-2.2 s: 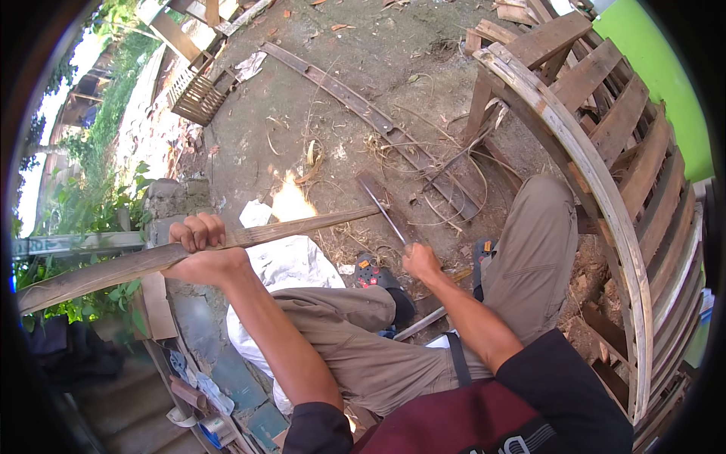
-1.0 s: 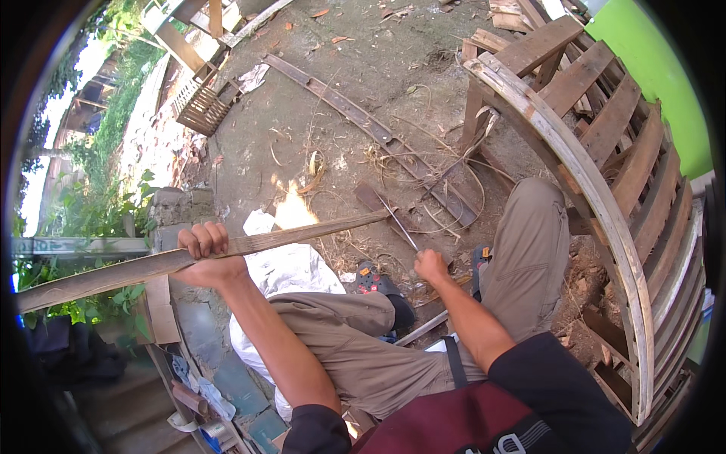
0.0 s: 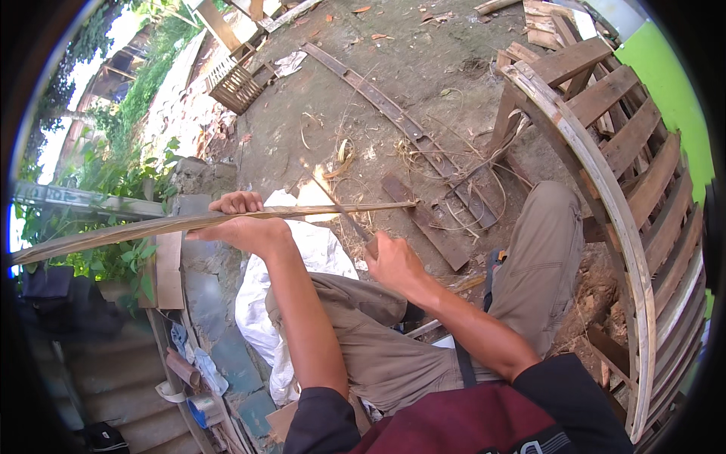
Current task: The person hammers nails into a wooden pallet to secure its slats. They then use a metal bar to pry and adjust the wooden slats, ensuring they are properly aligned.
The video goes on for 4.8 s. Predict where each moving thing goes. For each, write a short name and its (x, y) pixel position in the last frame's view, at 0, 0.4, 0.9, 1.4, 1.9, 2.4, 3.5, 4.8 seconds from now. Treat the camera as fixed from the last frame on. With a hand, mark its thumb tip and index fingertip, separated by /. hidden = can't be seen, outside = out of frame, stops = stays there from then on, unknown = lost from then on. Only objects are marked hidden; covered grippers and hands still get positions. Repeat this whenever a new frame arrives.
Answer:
long bamboo strip: (252, 217) (262, 213) (269, 209) (256, 194) (250, 196) (262, 194) (254, 197) (263, 194)
long knife with wooden handle: (346, 215) (333, 213) (410, 212) (397, 200) (367, 189) (343, 213) (306, 206) (407, 200)
left hand: (186, 244)/(229, 211) (182, 244)/(229, 211) (178, 238)/(226, 204) (182, 211)/(225, 188) (192, 218)/(232, 198) (195, 214)/(235, 195) (191, 211)/(229, 210) (193, 193)/(206, 192)
right hand: (370, 254)/(378, 245) (380, 252)/(388, 247) (420, 245)/(428, 241) (405, 238)/(412, 239) (379, 239)/(387, 238) (365, 247)/(373, 239) (348, 255)/(354, 241) (415, 240)/(420, 235)

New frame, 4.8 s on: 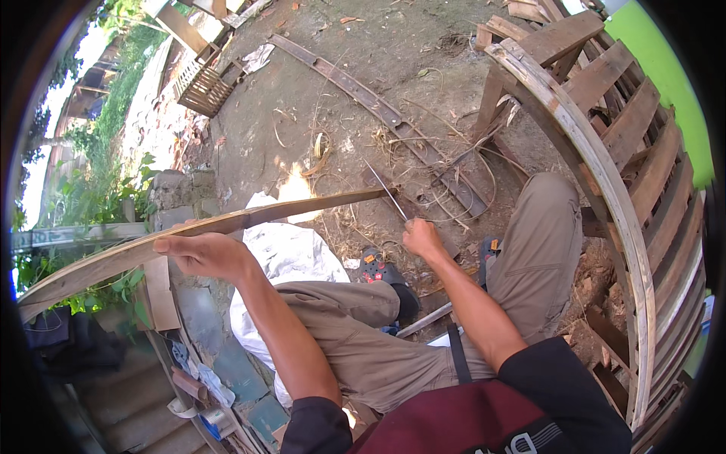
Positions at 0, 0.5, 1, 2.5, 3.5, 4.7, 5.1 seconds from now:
long bamboo strip: (229, 222) (227, 219) (227, 234) (237, 227) (236, 237) (225, 258) (209, 240)
long knife with wooden handle: (389, 194) (408, 204) (276, 216) (397, 206) (408, 207) (404, 213) (376, 204)
left hand: (156, 241)/(173, 228) (159, 243)/(174, 222) (164, 273)/(204, 234) (157, 264)/(195, 230) (159, 275)/(200, 244) (164, 297)/(215, 265) (160, 272)/(202, 228)
right hand: (401, 236)/(406, 229) (412, 243)/(417, 240) (321, 266)/(332, 259) (404, 246)/(412, 242) (410, 243)/(418, 245) (402, 253)/(407, 249) (394, 247)/(400, 241)

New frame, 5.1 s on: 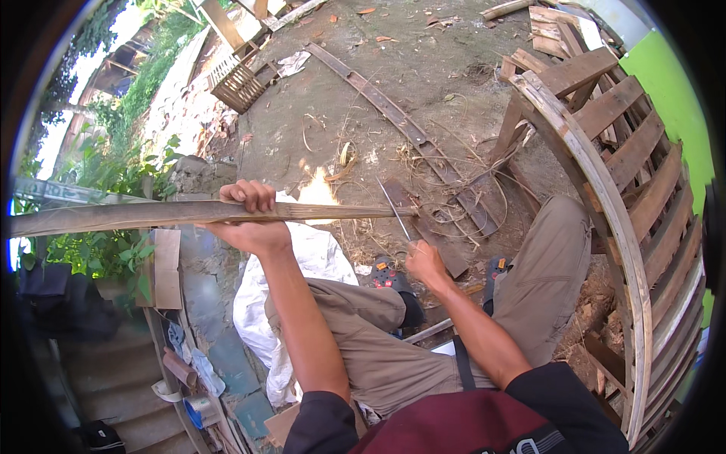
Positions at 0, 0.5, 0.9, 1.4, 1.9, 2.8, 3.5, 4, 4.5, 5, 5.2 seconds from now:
long bamboo strip: (244, 211) (241, 211) (240, 223) (247, 224) (262, 219) (253, 222) (259, 217) (250, 213) (238, 205) (248, 212) (258, 219)
long knife with wooden handle: (396, 213) (331, 222) (305, 219) (358, 213) (337, 213) (402, 222) (349, 215) (431, 227) (311, 197) (345, 197) (315, 203)
left hand: (189, 233)/(239, 199) (184, 236)/(227, 195) (187, 246)/(242, 217) (187, 256)/(243, 222) (184, 245)/(238, 218) (183, 242)/(233, 218) (186, 248)/(236, 211) (183, 239)/(231, 203) (193, 234)/(249, 199) (204, 244)/(266, 204) (208, 250)/(271, 209)
right hand: (408, 256)/(414, 251) (360, 269)/(370, 264) (344, 276)/(360, 269) (372, 261)/(381, 255) (380, 257)/(389, 256) (429, 257)/(432, 256) (380, 254)/(389, 251) (427, 254)/(433, 253) (343, 256)/(355, 253) (367, 256)/(377, 254) (368, 265)/(377, 259)

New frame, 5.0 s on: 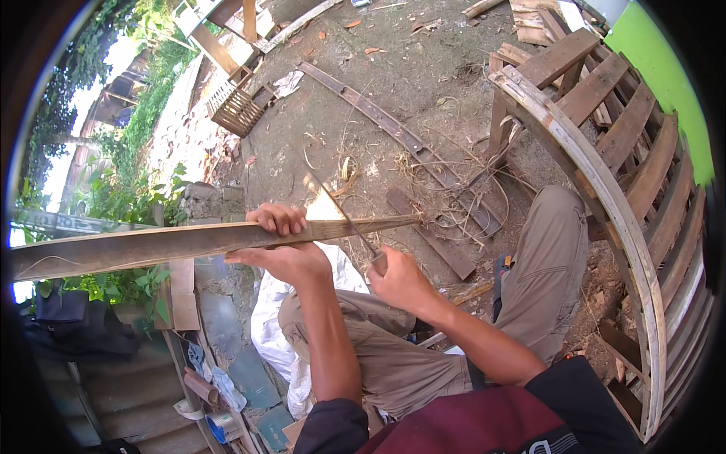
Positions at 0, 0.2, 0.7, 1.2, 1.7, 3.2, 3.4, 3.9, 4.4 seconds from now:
long bamboo strip: (252, 235) (262, 240) (261, 237) (246, 236) (217, 205) (96, 185) (84, 223) (125, 315) (147, 337)
long knife with wooden handle: (343, 212) (316, 221) (417, 223) (422, 217) (435, 150) (298, 58) (218, 121) (179, 259) (260, 202)
left hand: (215, 266)/(267, 227) (219, 271)/(272, 230) (208, 269)/(254, 233) (178, 273)/(208, 240) (177, 277)/(174, 242) unknown
right hand: (368, 266)/(378, 263) (371, 275)/(379, 269) (418, 264)/(422, 259) (425, 254)/(434, 257) (394, 222)/(401, 216) (312, 166)/(331, 161) (268, 239)/(288, 224) (255, 301)/(257, 275) (297, 254)/(305, 236)

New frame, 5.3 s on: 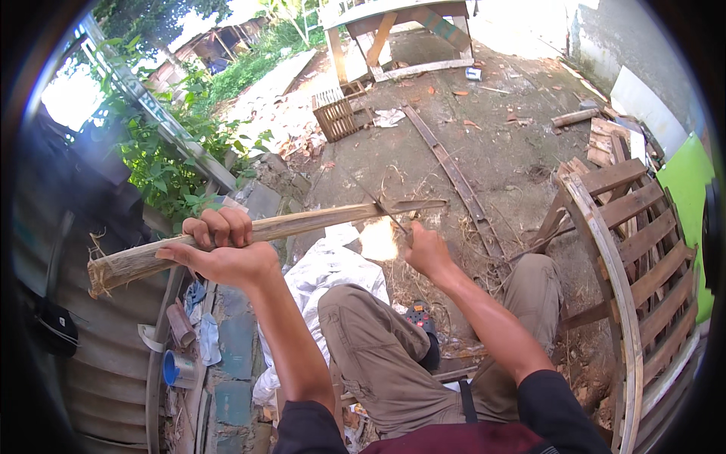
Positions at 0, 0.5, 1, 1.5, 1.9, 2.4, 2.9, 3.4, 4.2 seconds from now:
long bamboo strip: (278, 227) (294, 235) (299, 242) (304, 242) (307, 252) (318, 261) (280, 147) (344, 107) (406, 103)
long knife with wooden handle: (382, 209) (385, 226) (367, 239) (396, 216) (367, 231) (385, 232) (365, 190) (384, 130) (442, 148)
left hand: (153, 257)/(205, 246) (205, 266)/(261, 247) (203, 269)/(248, 259) (213, 283)/(264, 261) (217, 299)/(265, 274) (245, 302)/(286, 286) (161, 133)/(226, 124) (241, 31)/(304, 44) outside/(368, 21)
right hand: (398, 247)/(403, 239) (404, 260)/(409, 251) (401, 262)/(403, 254) (416, 250)/(421, 246) (389, 271)/(395, 262) (405, 265)/(409, 258) (386, 238)/(397, 233) (402, 201)/(413, 197) (433, 215)/(444, 223)

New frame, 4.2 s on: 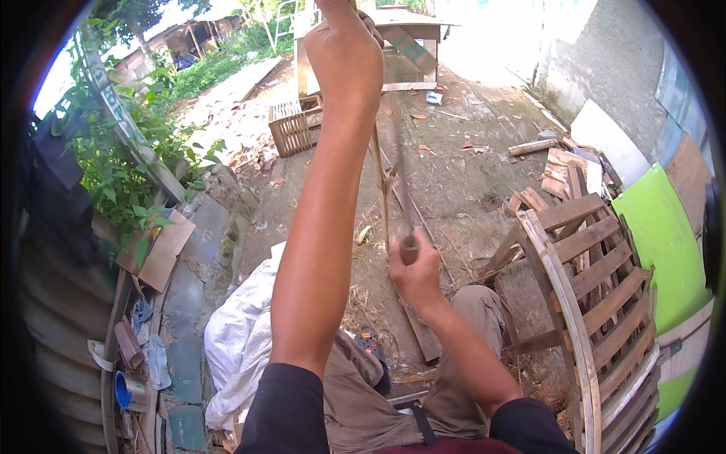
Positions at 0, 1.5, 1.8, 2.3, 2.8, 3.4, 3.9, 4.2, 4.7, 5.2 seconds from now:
long bamboo strip: (375, 142) (369, 176) (334, 163) (323, 200) (306, 217) (277, 228) (378, 175) (385, 181) (386, 190) (421, 215)
long knife with wooden handle: (403, 182) (388, 239) (372, 222) (359, 236) (356, 255) (352, 253) (403, 281) (406, 265) (406, 286) (417, 286)
left hand: outside/(350, 41) (277, 98)/(336, 130) (245, 108)/(307, 133) (209, 162)/(276, 173) (192, 199)/(255, 208) (179, 223)/(240, 225) (274, 42)/(340, 89) (305, 51)/(356, 99) (310, 63)/(363, 116) (370, 121)/(409, 171)
right hand: (388, 251)/(399, 258) (383, 278)/(390, 284) (374, 276)/(383, 281) (369, 284)/(374, 285) (364, 284)/(369, 287) (365, 293)/(368, 290) (395, 314)/(404, 319) (399, 311)/(406, 325) (400, 312)/(407, 318) (406, 307)/(412, 316)

